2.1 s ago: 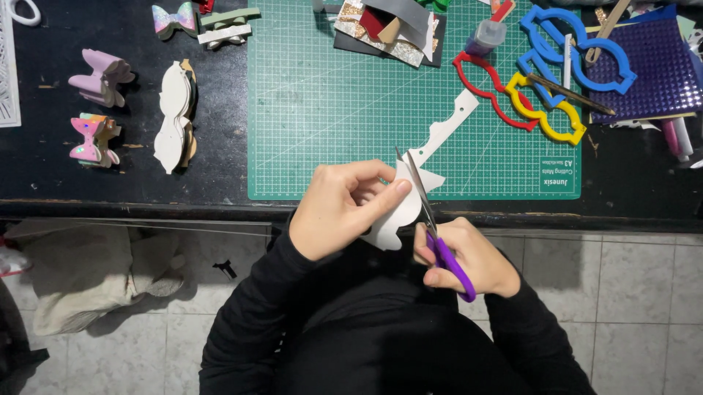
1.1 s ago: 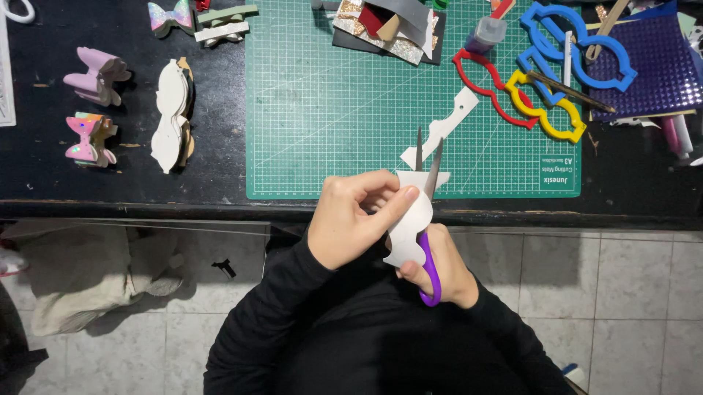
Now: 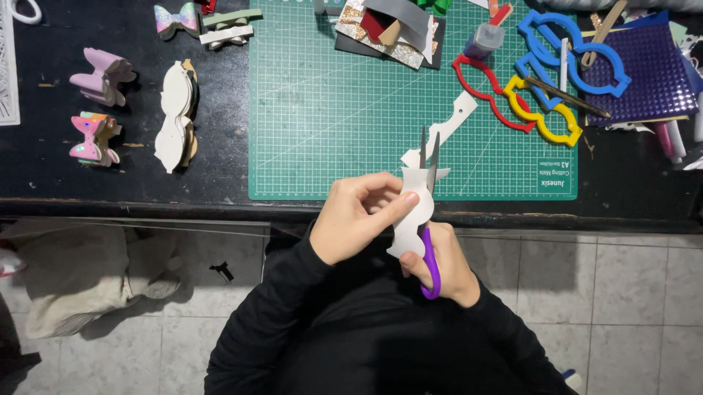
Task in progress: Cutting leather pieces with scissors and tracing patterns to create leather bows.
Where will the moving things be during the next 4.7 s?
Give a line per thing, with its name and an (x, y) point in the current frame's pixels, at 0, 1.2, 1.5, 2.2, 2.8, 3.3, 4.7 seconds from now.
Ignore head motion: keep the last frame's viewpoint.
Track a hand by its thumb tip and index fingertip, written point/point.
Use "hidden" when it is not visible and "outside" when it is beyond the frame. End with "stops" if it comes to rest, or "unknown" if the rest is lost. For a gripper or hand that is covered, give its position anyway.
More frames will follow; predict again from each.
purple-handled scissors: (427, 219) (442, 222) (441, 222) (428, 209) (424, 213) (429, 216) (429, 218)
white leather bow piece: (414, 211) (386, 197) (387, 197) (377, 169) (396, 131) (409, 136) (398, 140)
left hand: (413, 200)/(411, 200) (407, 184)/(395, 179) (408, 186)/(396, 181) (413, 204)/(413, 183) (400, 164)/(397, 171) (410, 174)/(396, 185) (413, 178)/(394, 192)
right hand: (405, 255)/(402, 246) (444, 269)/(445, 250) (441, 271)/(449, 252) (404, 245)/(420, 237) (407, 255)/(417, 243) (419, 265)/(423, 240) (412, 264)/(423, 247)

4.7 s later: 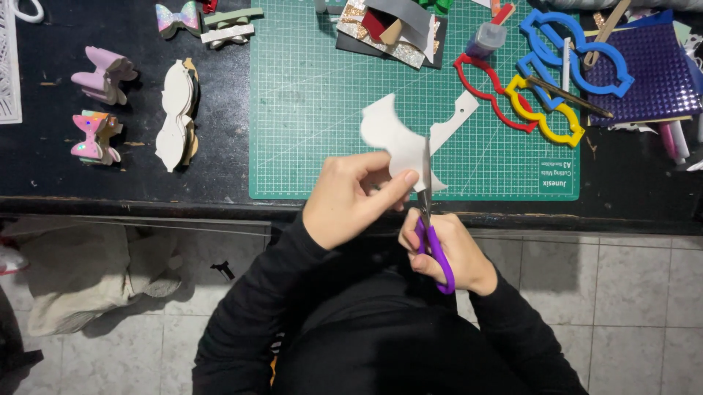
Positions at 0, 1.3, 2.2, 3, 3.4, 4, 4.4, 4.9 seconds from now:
white leather bow piece: (398, 140) (389, 152) (389, 147) (398, 140) (399, 145) (404, 148) (409, 150) (413, 157)
left hand: (412, 179)/(394, 192) (409, 184)/(397, 200) (410, 184)/(396, 123) (407, 186)/(388, 128) (409, 187)/(384, 118) (407, 189)/(385, 114) (407, 190)/(387, 118) (411, 192)/(394, 114)

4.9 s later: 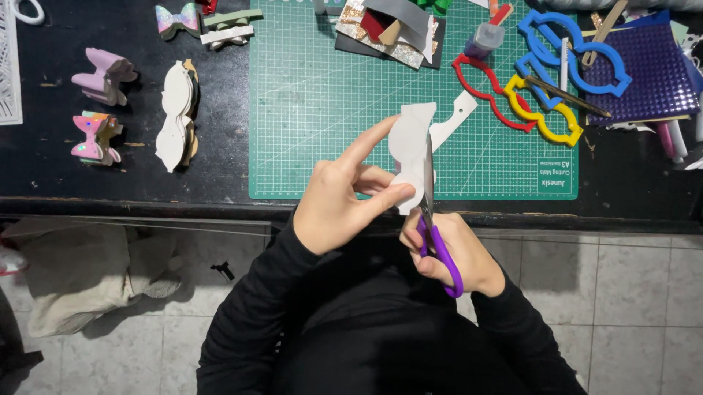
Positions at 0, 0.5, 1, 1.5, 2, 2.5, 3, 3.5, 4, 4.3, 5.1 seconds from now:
white leather bow piece: (411, 157) (410, 163) (411, 165) (418, 172) (418, 175) (420, 174) (416, 177) (413, 183) stops
left hand: (410, 192)/(392, 115) (406, 195)/(398, 114) (407, 191)/(404, 121) (413, 198)/(417, 125) (411, 201)/(423, 128) (412, 201)/(423, 132) (410, 185)/(401, 146) (407, 182)/(405, 178) (409, 188)/(405, 184) (409, 187)/(404, 184) (409, 176)/(404, 180)
right hand: (420, 269)/(425, 248) (419, 274)/(435, 255) (418, 278)/(436, 255) (426, 277)/(439, 252) (432, 280)/(453, 255) (433, 280)/(456, 256) (414, 272)/(433, 251) (411, 271)/(421, 250) (411, 270)/(418, 249) (410, 270)/(423, 253) (406, 269)/(424, 251)

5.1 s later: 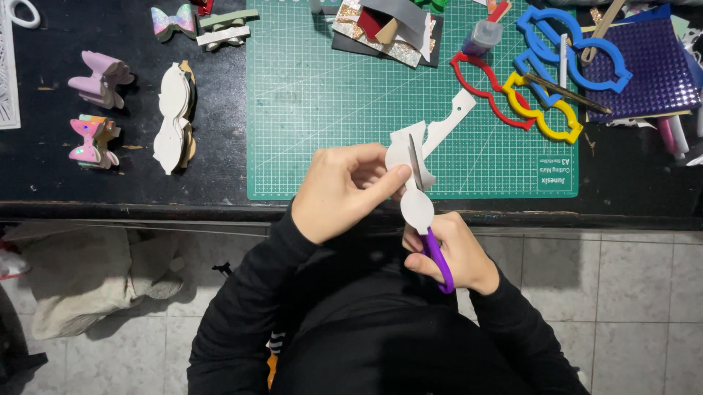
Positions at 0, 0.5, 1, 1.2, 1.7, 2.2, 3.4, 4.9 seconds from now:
purple-handled scissors: (427, 225) (422, 217) (418, 214) (418, 213) (421, 214) (424, 215) (432, 217) (429, 219)
white leather bow piece: (411, 181) (419, 186) (419, 185) (420, 185) (420, 185) (420, 191) (415, 197) (403, 197)
left hand: (406, 173)/(402, 177) (412, 180)/(409, 186) (411, 179)/(402, 190) (412, 179)/(402, 190) (409, 179)/(405, 186) (408, 186)/(397, 197) (410, 187)/(407, 188) (407, 185)/(404, 184)
right hand: (405, 267)/(423, 249) (404, 262)/(402, 240) (403, 259)/(394, 238) (408, 260)/(394, 240) (406, 259)/(404, 243) (415, 262)/(402, 238) (422, 264)/(419, 250) (414, 266)/(428, 249)

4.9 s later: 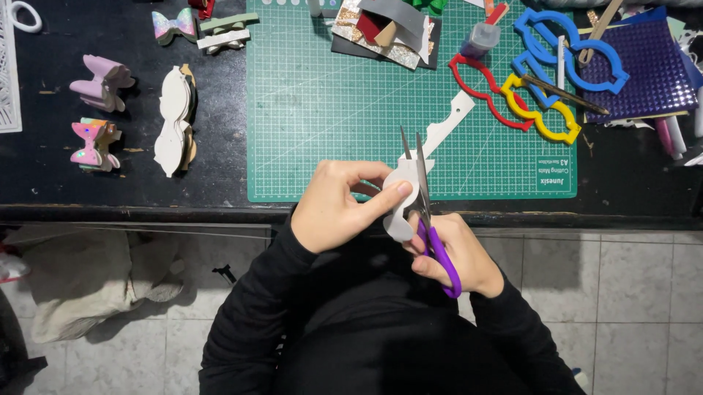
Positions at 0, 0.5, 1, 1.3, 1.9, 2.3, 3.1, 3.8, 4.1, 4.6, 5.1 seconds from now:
purple-handled scissors: (428, 221) (430, 221) (432, 221) (436, 224) (438, 224) (422, 222) (415, 200) (483, 183) (490, 180) (509, 174) (512, 155)
white leather bow piece: (402, 199) (399, 203) (397, 204) (397, 207) (403, 204) (408, 212) (391, 194) (171, 123) (174, 120) (181, 122) (181, 122)
curled white and pink leather offcut: hidden hidden hidden hidden hidden hidden (418, 177) (418, 177) (418, 177) (414, 172) (339, 246)
left hand: (406, 187)/(404, 186) (408, 186)/(407, 182) (409, 191)/(405, 189) (409, 194)/(405, 191) (408, 191)/(405, 189) (405, 183)/(404, 183) (383, 168)/(384, 166) (157, 89)/(159, 86) (180, 93)/(157, 75) (419, 208)/(405, 187) (351, 277)/(330, 263)
right hand: (414, 267)/(428, 251) (418, 271)/(428, 250) (421, 273)/(435, 248) (428, 274)/(446, 251) (426, 276)/(450, 253) (412, 269)/(412, 252) (388, 231)/(400, 227) (463, 225)/(458, 215) (475, 218)/(468, 211) (472, 192)/(478, 202) (467, 174)/(486, 182)

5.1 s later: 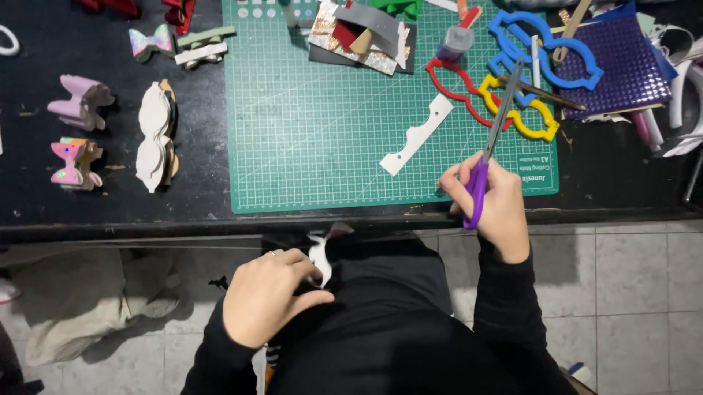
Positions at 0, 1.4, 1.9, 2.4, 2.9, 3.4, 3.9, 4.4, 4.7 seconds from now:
purple-handled scissors: (487, 157) (450, 147) (438, 141) (484, 135) (478, 144) (418, 250) (403, 219) (402, 226) (398, 226)
white leather strip with holes: (416, 135) (417, 160) (406, 156) (405, 171) (367, 168) (357, 169) (362, 176) (350, 188) (331, 193)
left hand: (332, 288)/(312, 275) (392, 157)/(394, 145) (397, 168)/(389, 158) (356, 163)/(381, 161) (383, 175)/(385, 174) (379, 172)/(380, 175) (383, 179)/(381, 181) (379, 185)/(379, 188) (361, 189)/(361, 191)
right hand: (444, 178)/(464, 185) (420, 174)/(439, 153) (412, 177)/(430, 151) (428, 162)/(461, 159) (429, 166)/(450, 167) (400, 290)/(412, 276) (381, 260)/(398, 247) (376, 259)/(398, 258) (377, 257)/(394, 258)

